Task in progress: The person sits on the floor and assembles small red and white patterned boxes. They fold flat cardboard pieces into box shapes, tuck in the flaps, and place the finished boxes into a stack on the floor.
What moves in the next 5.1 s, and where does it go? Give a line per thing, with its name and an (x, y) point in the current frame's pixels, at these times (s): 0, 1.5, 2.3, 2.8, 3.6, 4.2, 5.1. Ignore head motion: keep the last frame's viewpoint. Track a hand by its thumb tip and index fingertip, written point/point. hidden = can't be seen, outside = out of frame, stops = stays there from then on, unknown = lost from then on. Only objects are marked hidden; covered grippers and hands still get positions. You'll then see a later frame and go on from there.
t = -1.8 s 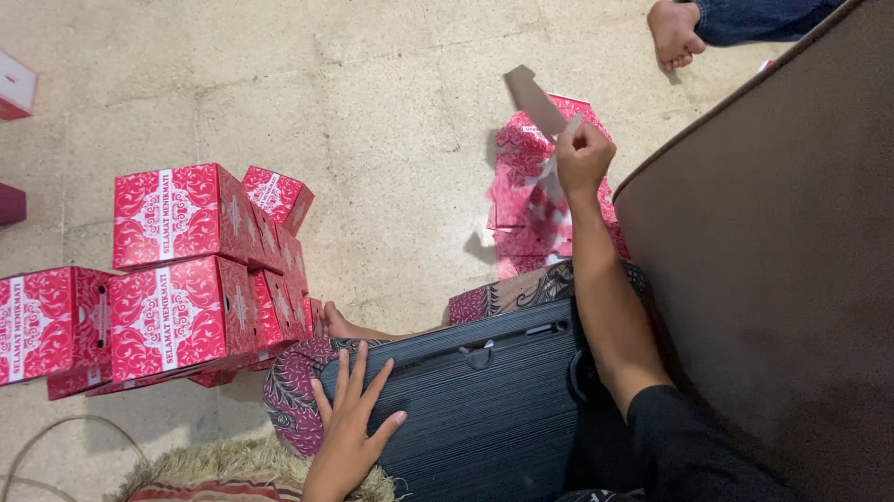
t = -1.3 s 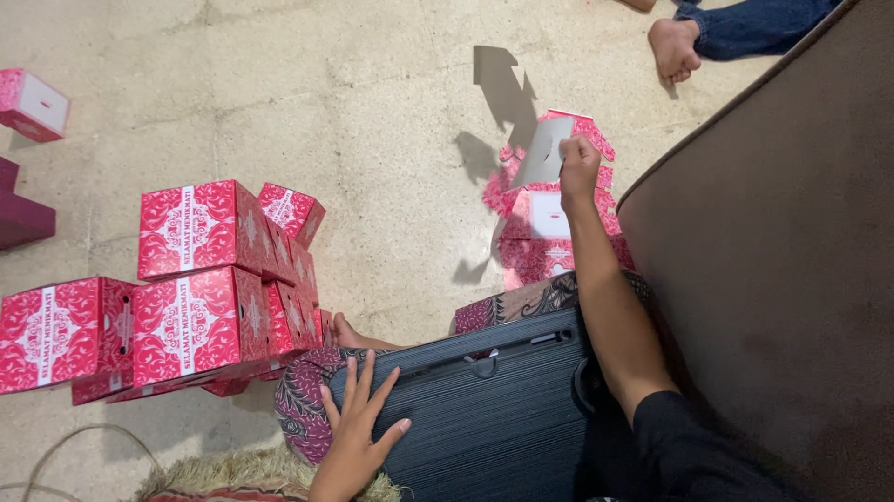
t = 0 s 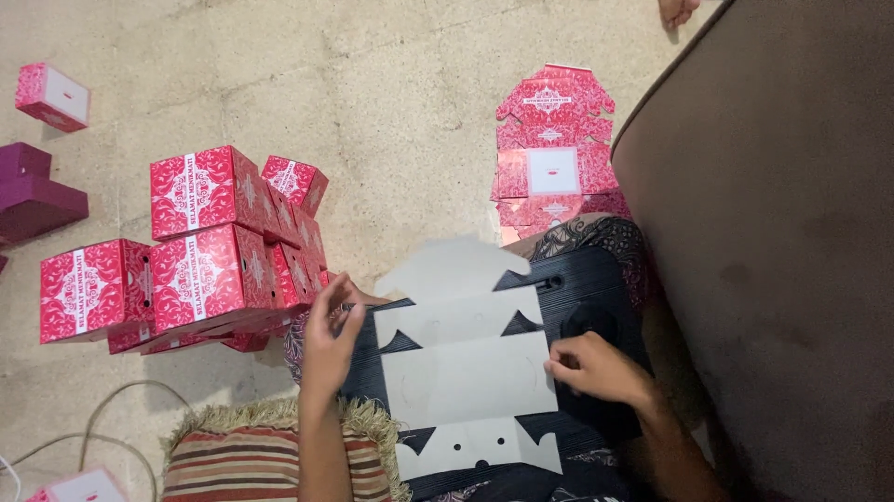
red and white patterned cardboard box: (464, 356) (498, 366) (464, 374) (465, 377) (481, 408) (494, 458) (487, 445)
left hand: (364, 307)/(344, 275) (466, 391)/(449, 358) (465, 407)/(451, 318) (490, 390)/(459, 306) (449, 372)/(482, 346) outside/(495, 437) (500, 493)/(490, 454)
right hand: (551, 370)/(560, 378) (497, 385)/(467, 367) (450, 370)/(444, 294) (487, 356)/(488, 286) (487, 461)/(491, 459) outside (472, 449)/(472, 376)

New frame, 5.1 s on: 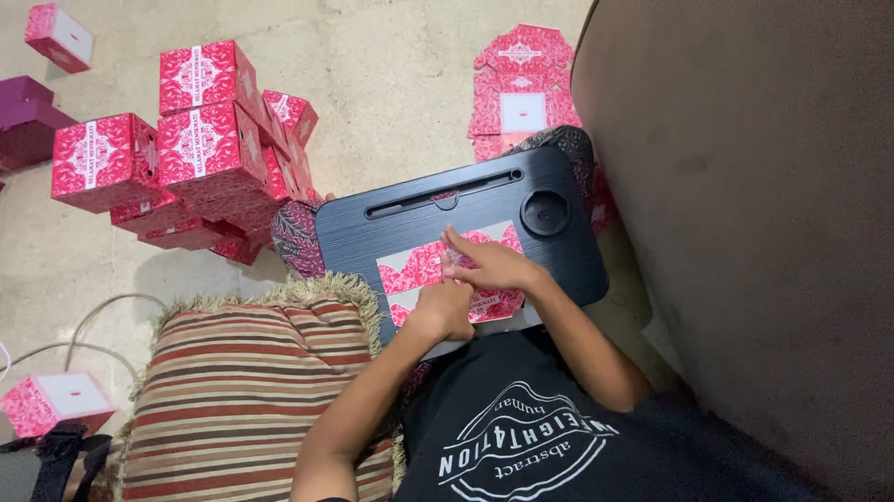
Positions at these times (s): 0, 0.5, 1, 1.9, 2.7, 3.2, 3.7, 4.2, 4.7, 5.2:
red and white patterned cardboard box: (454, 286) (470, 286) (452, 248) (449, 245) (446, 234) (445, 234) (447, 229) (440, 256) (464, 255) (465, 258)
left hand: (464, 328)/(458, 307) (441, 293)/(458, 258) (483, 345)/(506, 283) (477, 339)/(505, 287) (461, 284)/(463, 243) (450, 313)/(468, 247) (448, 304)/(467, 264) (528, 345)/(526, 287) (455, 275)/(455, 228) (395, 232)/(363, 194)
right hand: (440, 272)/(442, 227) (514, 214)/(525, 167) (533, 211)/(528, 195) (687, 413)/(580, 369) (487, 324)/(467, 286) (501, 336)/(487, 303) (500, 268)/(521, 280) (536, 264)/(542, 271) (573, 231)/(549, 231) (558, 239)/(540, 228)

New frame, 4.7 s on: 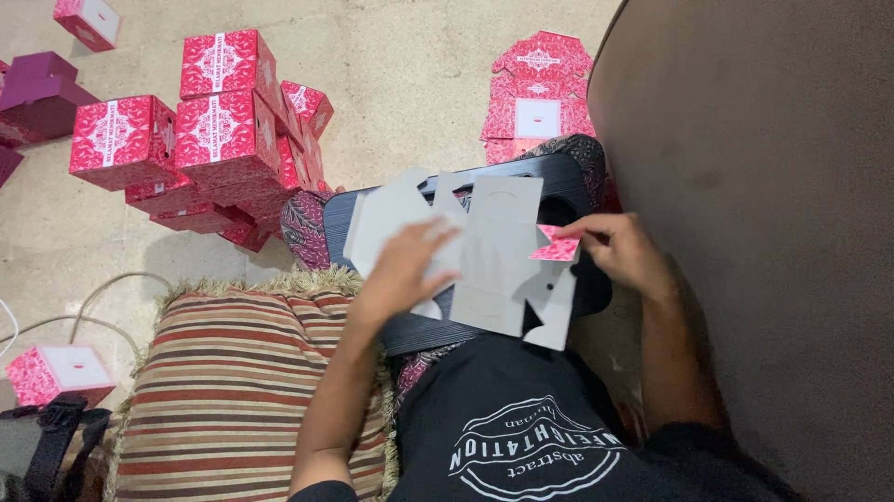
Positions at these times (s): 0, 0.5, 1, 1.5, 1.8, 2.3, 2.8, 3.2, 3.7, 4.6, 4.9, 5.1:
red and white patterned cardboard box: (468, 255) (469, 259) (469, 262) (441, 279) (434, 290) (431, 297) (438, 298) (447, 301) stops
left hand: (458, 274)/(461, 227) (401, 228)/(372, 188) (379, 225)/(376, 195) (361, 249)/(345, 202) (440, 247)/(437, 224) (426, 257)/(430, 246) (450, 273)/(452, 247) (450, 272)/(457, 271) (440, 298)/(466, 271) (427, 285)/(432, 263) (418, 268)/(441, 242) (427, 289)/(466, 250)
right hand: (579, 239)/(555, 237) (563, 246)/(546, 233) (555, 237)/(554, 228) (509, 233)/(497, 220) (518, 260)/(484, 247) (498, 271)/(483, 247) (501, 258)/(487, 257) (492, 271)/(486, 262) (497, 282)/(475, 278) (488, 265)/(492, 266) stops

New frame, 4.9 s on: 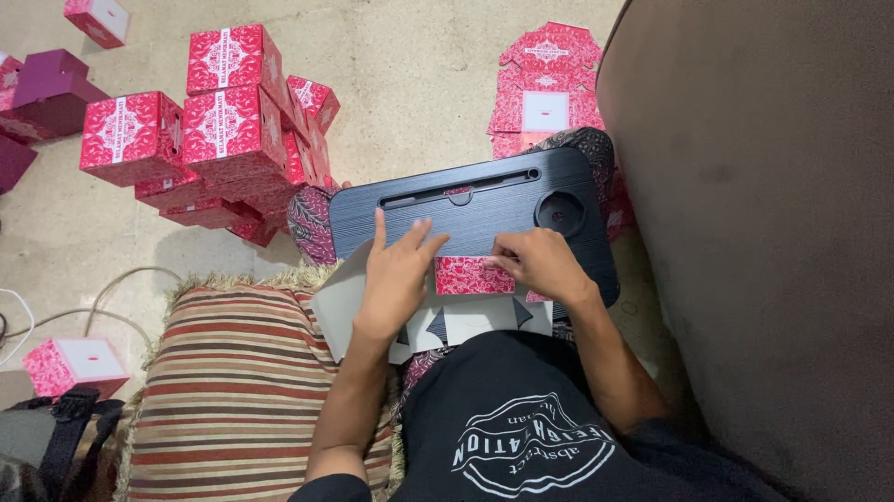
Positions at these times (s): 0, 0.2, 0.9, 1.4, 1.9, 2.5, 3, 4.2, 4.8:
red and white patterned cardboard box: (447, 297) (450, 296) (446, 301) (455, 300) (453, 290) (463, 282) (471, 284) (484, 257) (491, 256)
left hand: (420, 263)/(444, 237) (430, 284)/(469, 246) (412, 291)/(427, 269) (422, 290)/(443, 255) (364, 223)/(360, 205) (387, 273)/(389, 262) (387, 266)/(398, 250) (426, 354)/(444, 286) (427, 292)/(430, 268)
right hand: (491, 259)/(495, 261) (492, 257)/(496, 259) (494, 260)/(494, 262) (449, 270)/(452, 271) (439, 255)/(442, 253) (435, 241)/(439, 240) (412, 252)/(408, 256) (445, 339)/(430, 269) (439, 294)/(440, 269)

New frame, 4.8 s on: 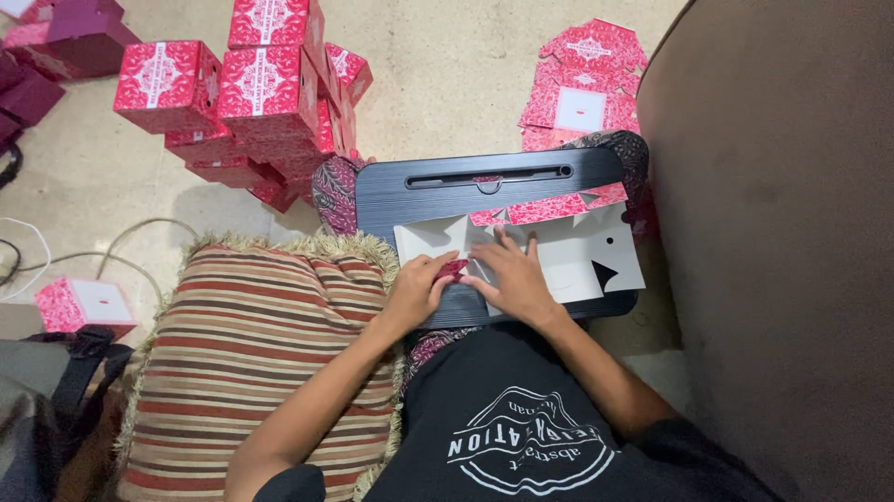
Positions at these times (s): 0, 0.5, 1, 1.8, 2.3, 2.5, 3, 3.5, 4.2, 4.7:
red and white patterned cardboard box: (520, 251) (522, 248) (522, 249) (518, 246) (515, 251) (509, 254) (506, 256) (503, 250) (496, 241) (500, 243)
left hand: (450, 279)/(456, 255) (426, 298)/(459, 282) (481, 317)/(468, 279) (500, 317)/(501, 266) (500, 309)/(484, 266) (497, 309)/(478, 268) (496, 309)/(468, 269) (493, 307)/(472, 266) (525, 319)/(530, 277) (518, 317)/(522, 263)
right hand: (464, 281)/(467, 257) (472, 281)/(471, 244) (517, 316)/(486, 259) (490, 268)/(503, 224) (540, 328)/(520, 249) (544, 327)/(512, 256) (538, 326)/(515, 249) (538, 278)/(535, 271) (550, 271)/(539, 239) (585, 272)/(575, 240)

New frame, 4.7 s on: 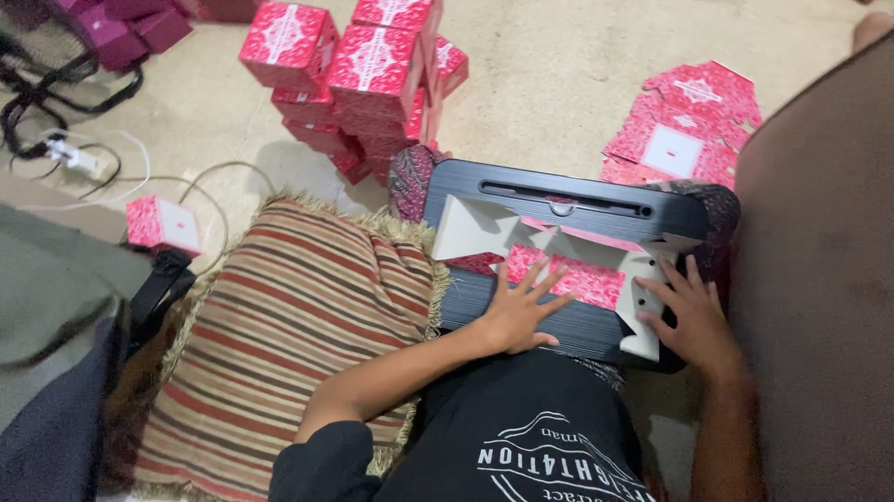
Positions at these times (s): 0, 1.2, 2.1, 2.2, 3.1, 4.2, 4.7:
red and white patterned cardboard box: (559, 265) (556, 254) (551, 258) (555, 258) (543, 273) (576, 234) (619, 205)
left hand: (560, 344)/(577, 292) (552, 337)/(572, 290) (568, 268)/(570, 248) (569, 268)/(572, 246) (566, 273)/(569, 245) (572, 271)/(573, 233) (573, 276)/(577, 224)
right hand: (640, 318)/(637, 282) (637, 305)/(669, 255) (621, 256)/(630, 254) (626, 252)/(632, 247) (602, 277)/(607, 278) (600, 277)/(607, 284) (586, 262)/(593, 268)

